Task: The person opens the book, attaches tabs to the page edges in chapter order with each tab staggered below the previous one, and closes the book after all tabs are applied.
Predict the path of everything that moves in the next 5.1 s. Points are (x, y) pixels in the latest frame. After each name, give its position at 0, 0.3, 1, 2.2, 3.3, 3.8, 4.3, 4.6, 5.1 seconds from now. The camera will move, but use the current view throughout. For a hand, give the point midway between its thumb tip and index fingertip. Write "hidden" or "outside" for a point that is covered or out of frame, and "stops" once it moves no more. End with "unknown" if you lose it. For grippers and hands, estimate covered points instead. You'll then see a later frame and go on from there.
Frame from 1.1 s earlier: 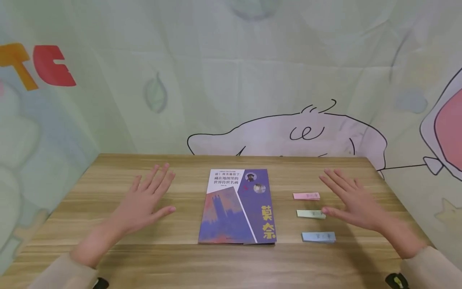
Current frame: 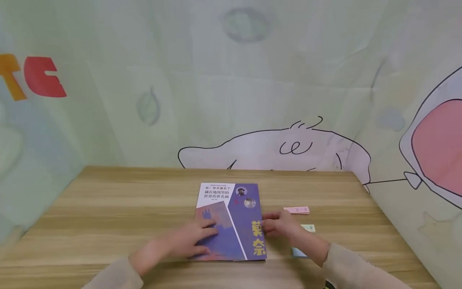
left hand: (207, 239) (208, 240) (208, 240) (213, 233) (233, 206) (231, 194) (221, 194) (213, 194) (196, 190)
right hand: (253, 219) (251, 220) (251, 219) (251, 218) (238, 204) (227, 201) (214, 203) (209, 206) (206, 211)

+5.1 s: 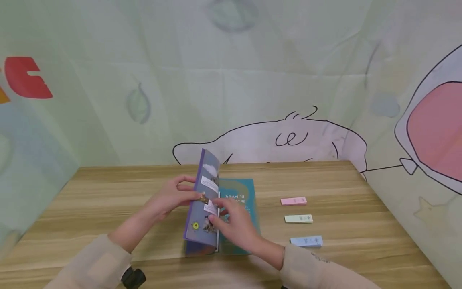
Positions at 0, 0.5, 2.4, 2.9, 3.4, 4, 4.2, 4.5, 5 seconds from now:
purple picture book: (219, 215) (208, 215) (192, 218) stops
left hand: (192, 187) (165, 184) unknown
right hand: (202, 208) (190, 220) (171, 262) (171, 264) (171, 263) (170, 262) (178, 250) (219, 218) (265, 198)

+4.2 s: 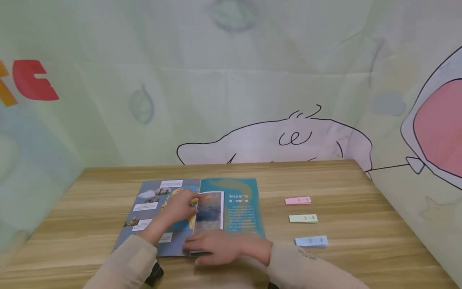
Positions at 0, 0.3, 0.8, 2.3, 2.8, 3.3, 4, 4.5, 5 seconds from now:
pink sticky tab pad: (298, 201) (298, 201) (298, 201) (296, 202) (293, 203) (289, 200) (286, 208) (277, 220) (272, 240)
left hand: (192, 202) (202, 196) (233, 195) (278, 202) (278, 203) (277, 200) (271, 209) (263, 223) (257, 243)
right hand: (183, 249) (223, 218) (269, 198) (289, 201) (286, 202) (283, 200) (278, 209) (272, 222) (265, 239)

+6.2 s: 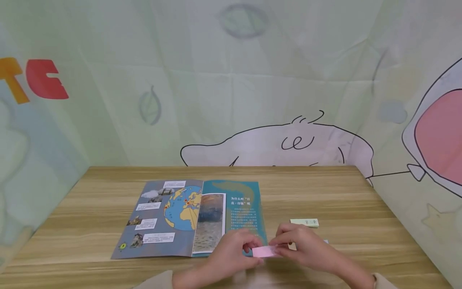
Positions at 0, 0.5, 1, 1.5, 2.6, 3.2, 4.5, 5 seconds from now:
pink sticky tab pad: (268, 252) (265, 255) (262, 271) (257, 274) stops
single pink labeled tab: hidden (265, 252) (266, 248) (268, 240) (268, 200) (265, 192) stops
left hand: (255, 255) (252, 256) (245, 272) (239, 278) (250, 211) (249, 201) (250, 195) (250, 196)
right hand: (262, 248) (262, 251) (264, 243) (264, 235) (263, 195) (260, 188) stops

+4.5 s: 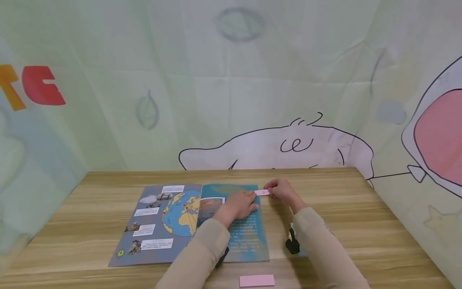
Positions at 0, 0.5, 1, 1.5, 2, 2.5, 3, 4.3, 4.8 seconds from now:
left hand: (249, 199) (249, 199) (252, 198) (250, 197) (246, 199) (246, 202) (250, 203) (227, 200) (221, 222)
right hand: (258, 189) (258, 189) (258, 189) (258, 189) (258, 188) (258, 189) (258, 189) (266, 191) (261, 209)

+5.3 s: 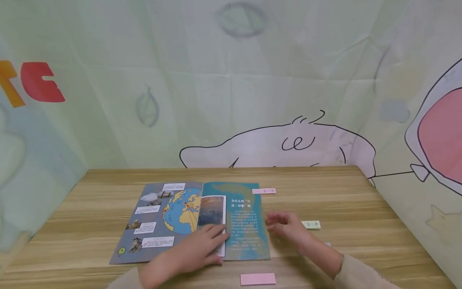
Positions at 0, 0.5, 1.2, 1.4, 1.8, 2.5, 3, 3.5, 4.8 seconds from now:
single pink labeled tab: (264, 191) (264, 191) (264, 191) (264, 191) (264, 188) (263, 183) (253, 174) hidden (194, 166)
left hand: (220, 243) (220, 246) (220, 246) (220, 246) (220, 247) (227, 236) (242, 210) (239, 207) (189, 202)
right hand: (260, 220) (259, 224) (259, 223) (258, 223) (257, 226) (254, 222) (245, 218) (235, 219) (214, 227)

